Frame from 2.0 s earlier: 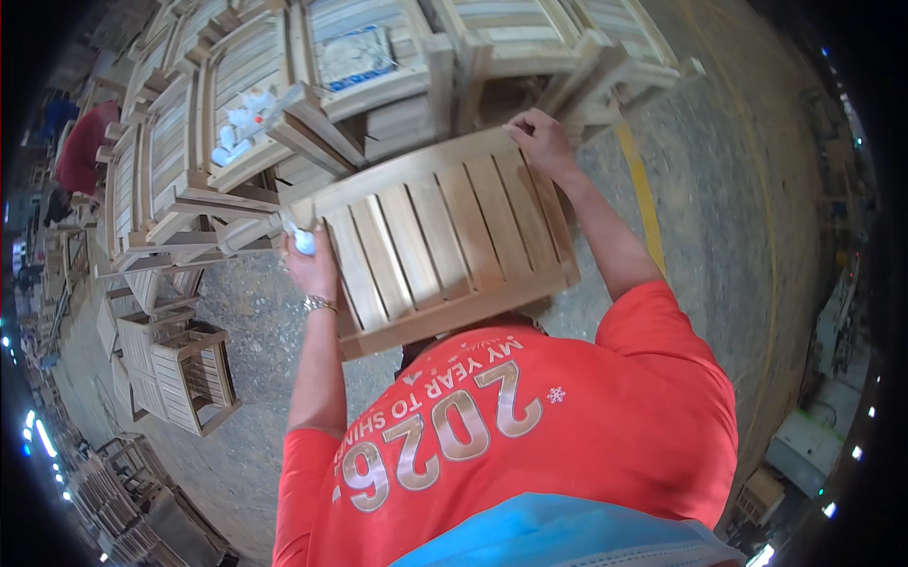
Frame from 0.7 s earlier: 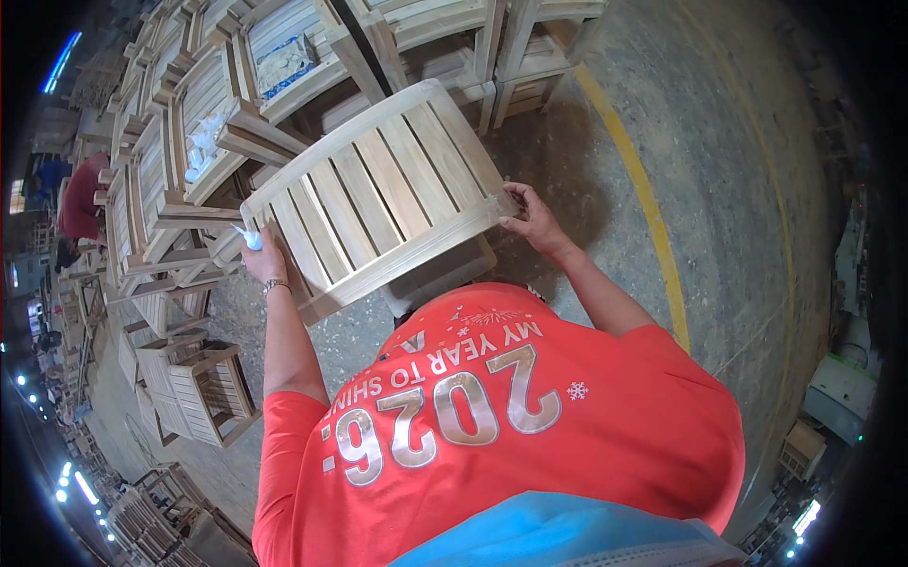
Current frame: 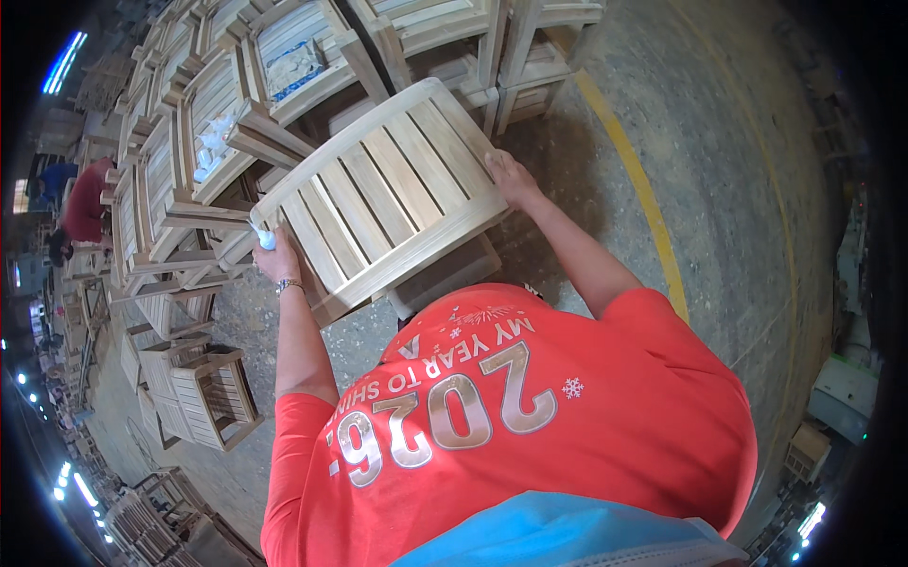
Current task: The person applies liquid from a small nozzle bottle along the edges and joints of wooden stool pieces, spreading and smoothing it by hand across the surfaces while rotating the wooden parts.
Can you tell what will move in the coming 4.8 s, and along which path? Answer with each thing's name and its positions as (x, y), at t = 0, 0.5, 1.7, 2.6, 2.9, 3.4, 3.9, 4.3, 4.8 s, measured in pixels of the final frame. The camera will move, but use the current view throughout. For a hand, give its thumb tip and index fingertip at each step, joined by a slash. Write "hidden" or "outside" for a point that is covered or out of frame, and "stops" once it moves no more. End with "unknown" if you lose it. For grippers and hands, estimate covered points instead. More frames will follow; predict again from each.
small white nozzle glue bottle: (265, 238) (270, 254) (299, 261) (302, 255) (301, 253) (300, 251) (301, 255) stops
left hand: (278, 227)/(267, 236) (284, 238)/(279, 244) (306, 248)/(294, 256) (309, 242)/(297, 251) stops
right hand: (483, 159)/(497, 149) (429, 154)/(451, 117) (310, 72)/(313, 66) (264, 192)/(265, 188) (269, 209)/(272, 203) (268, 240)/(259, 202) (261, 230)/(258, 204) (289, 135)/(295, 134) (318, 70)/(322, 68)

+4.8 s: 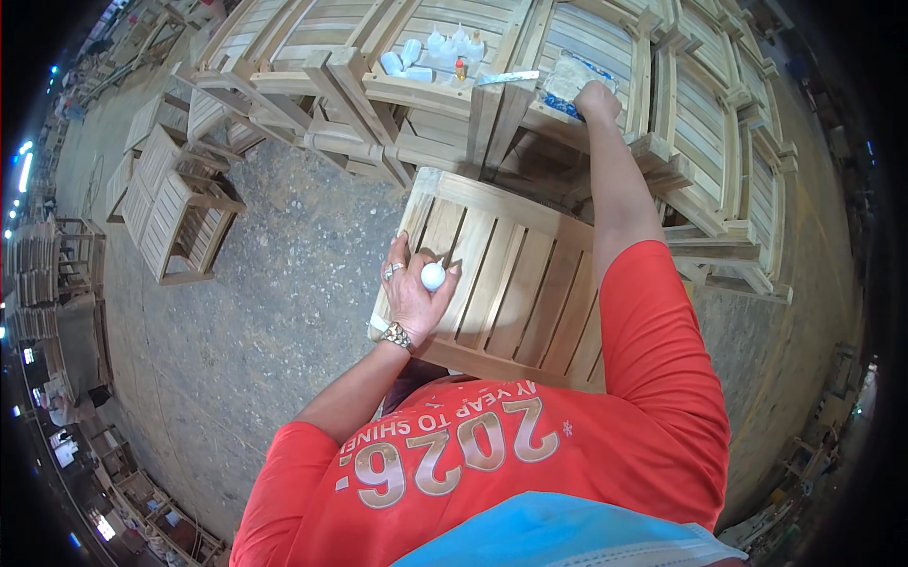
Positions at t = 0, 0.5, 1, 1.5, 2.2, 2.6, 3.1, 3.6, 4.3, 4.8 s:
small white nozzle glue bottle: (433, 275) (423, 266) (281, 294) (258, 345) (258, 349) (254, 341) (264, 317) (297, 305) (420, 305) (394, 322)
left hand: (451, 272)/(431, 262) (443, 264)/(421, 256) (299, 288)/(297, 278) (268, 339)/(268, 342) (269, 345)/(267, 345) (266, 337)/(266, 339) (280, 316)/(279, 316) (319, 304)/(316, 305) (437, 312)/(427, 307) (413, 324)/(405, 322)
right hand: (585, 97)/(586, 97) (517, 184)/(521, 187) (403, 336)/(408, 336) (400, 328)/(410, 321) (400, 333)/(411, 300) (390, 337)/(379, 312) (379, 322)/(380, 295) (577, 357)/(618, 341) (619, 254)/(652, 243) (482, 230)/(525, 186)

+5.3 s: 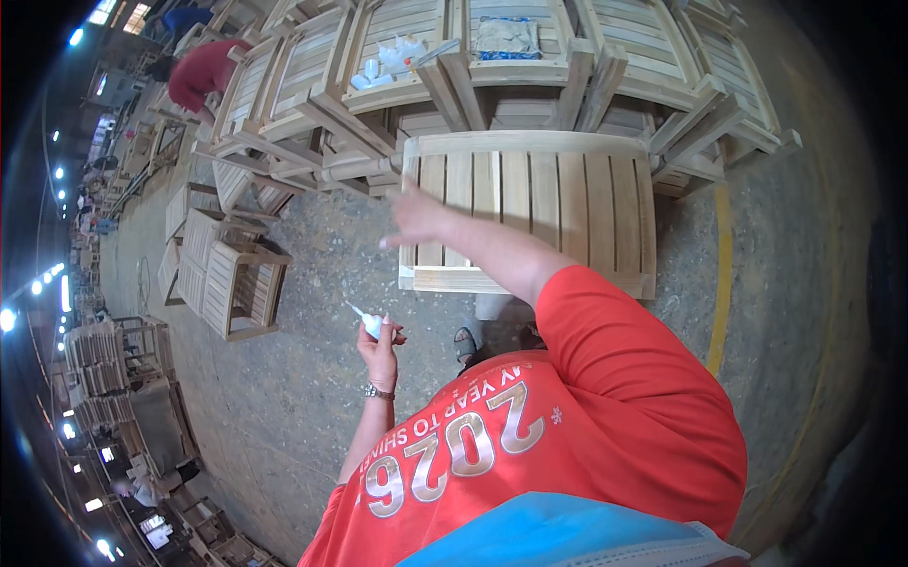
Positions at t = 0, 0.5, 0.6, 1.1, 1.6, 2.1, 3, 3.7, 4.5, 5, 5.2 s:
small white nozzle glue bottle: (373, 325) (388, 288) (390, 286) (354, 283) (312, 318) (302, 336) (340, 288) (375, 271) (385, 191) (404, 159) (404, 157)
left hand: (387, 317)/(386, 316) (401, 282)/(401, 281) (404, 280)/(403, 279) (370, 279)/(370, 276) (322, 314)/(326, 312) (310, 330)/(314, 328) (354, 285)/(355, 281) (391, 267)/(389, 265) (394, 196)/(381, 187) (411, 165)/(399, 153) (411, 164)/(400, 151)
right hand: (390, 238)/(399, 204) (538, 144)/(553, 109) (582, 144)/(604, 113) (624, 257)/(655, 228) (437, 294)/(439, 250) (433, 284)/(419, 257) (610, 282)/(642, 236) (575, 163)/(596, 128) (566, 211)/(606, 191) (561, 209)/(598, 189) (563, 210)/(599, 190)

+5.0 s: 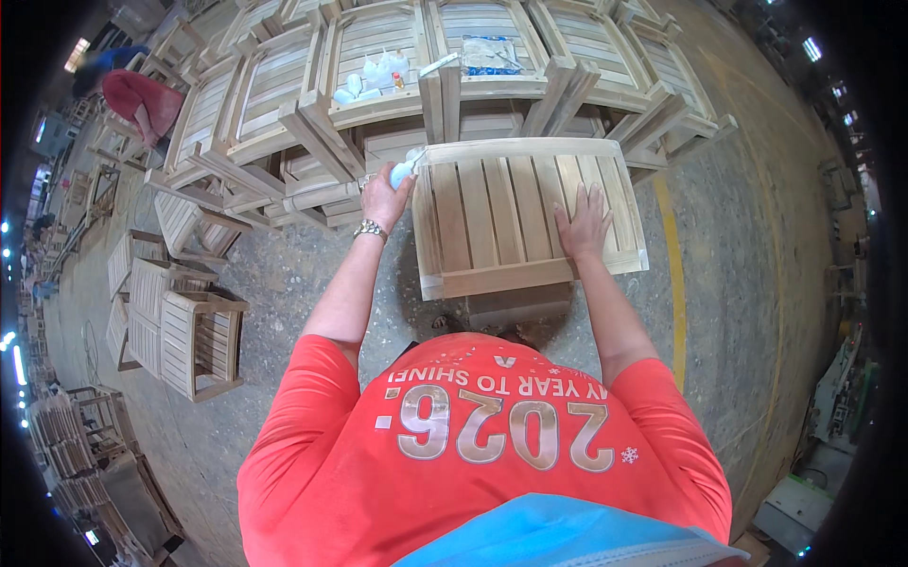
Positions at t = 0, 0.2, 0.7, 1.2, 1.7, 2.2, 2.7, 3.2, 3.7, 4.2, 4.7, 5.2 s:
small white nozzle glue bottle: (402, 173) (401, 171) (400, 169) (400, 169) (399, 167) (399, 169) (398, 181) (392, 190) (387, 203) (383, 264) (398, 289) (398, 292)
left hand: (411, 178)/(394, 167) (411, 177)/(395, 165) (407, 176)/(393, 163) (408, 175)/(393, 163) (406, 174)/(393, 164) (407, 174)/(393, 164) (406, 187)/(392, 177) (400, 195)/(388, 185) (395, 203)/(384, 199) (391, 270)/(384, 256) (407, 299)/(398, 280) (408, 303)/(399, 284)

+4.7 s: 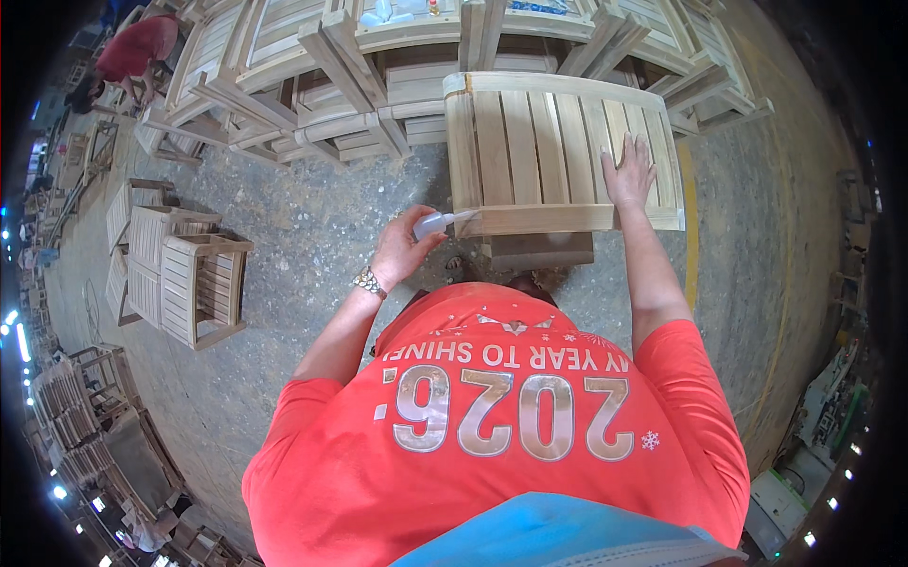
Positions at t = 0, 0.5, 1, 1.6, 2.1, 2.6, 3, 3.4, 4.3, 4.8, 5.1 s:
small white nozzle glue bottle: (431, 224) (432, 228) (432, 231) (431, 232) (425, 224) (413, 233) (407, 228) (473, 213) (646, 217) stops
left hand: (442, 236)/(432, 214) (443, 240)/(433, 219) (441, 243)/(432, 222) (441, 245)/(432, 224) (438, 235)/(427, 217) (424, 240)/(414, 229) (417, 232)/(410, 222) (479, 223)/(474, 204) (652, 227)/(643, 209) stops

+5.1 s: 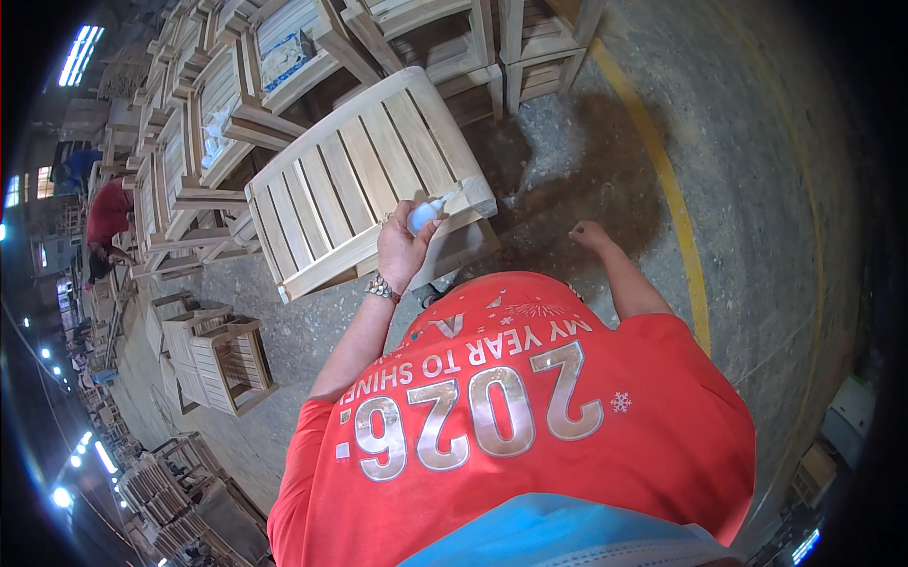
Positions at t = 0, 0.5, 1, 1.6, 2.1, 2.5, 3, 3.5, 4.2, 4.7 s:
small white nozzle glue bottle: (424, 215) (428, 230) (436, 202) (431, 201) (431, 192) (379, 125) (376, 99) (382, 109) (397, 104) (382, 106)
left hand: (439, 222)/(420, 211) (441, 238)/(426, 224) (448, 212)/(430, 196) (442, 212)/(423, 197) (440, 202)/(424, 187) (392, 124)/(375, 127) (387, 100)/(368, 104) (393, 110)/(375, 112) (409, 107)/(389, 107) (392, 106)/(375, 111)
right hand: (568, 236)/(573, 235) (577, 241)/(582, 243) (571, 238)/(576, 238) (577, 244)/(582, 245) (575, 242)/(581, 242) (582, 247)/(587, 246) (595, 266)/(599, 267) (587, 255)/(591, 256) stops

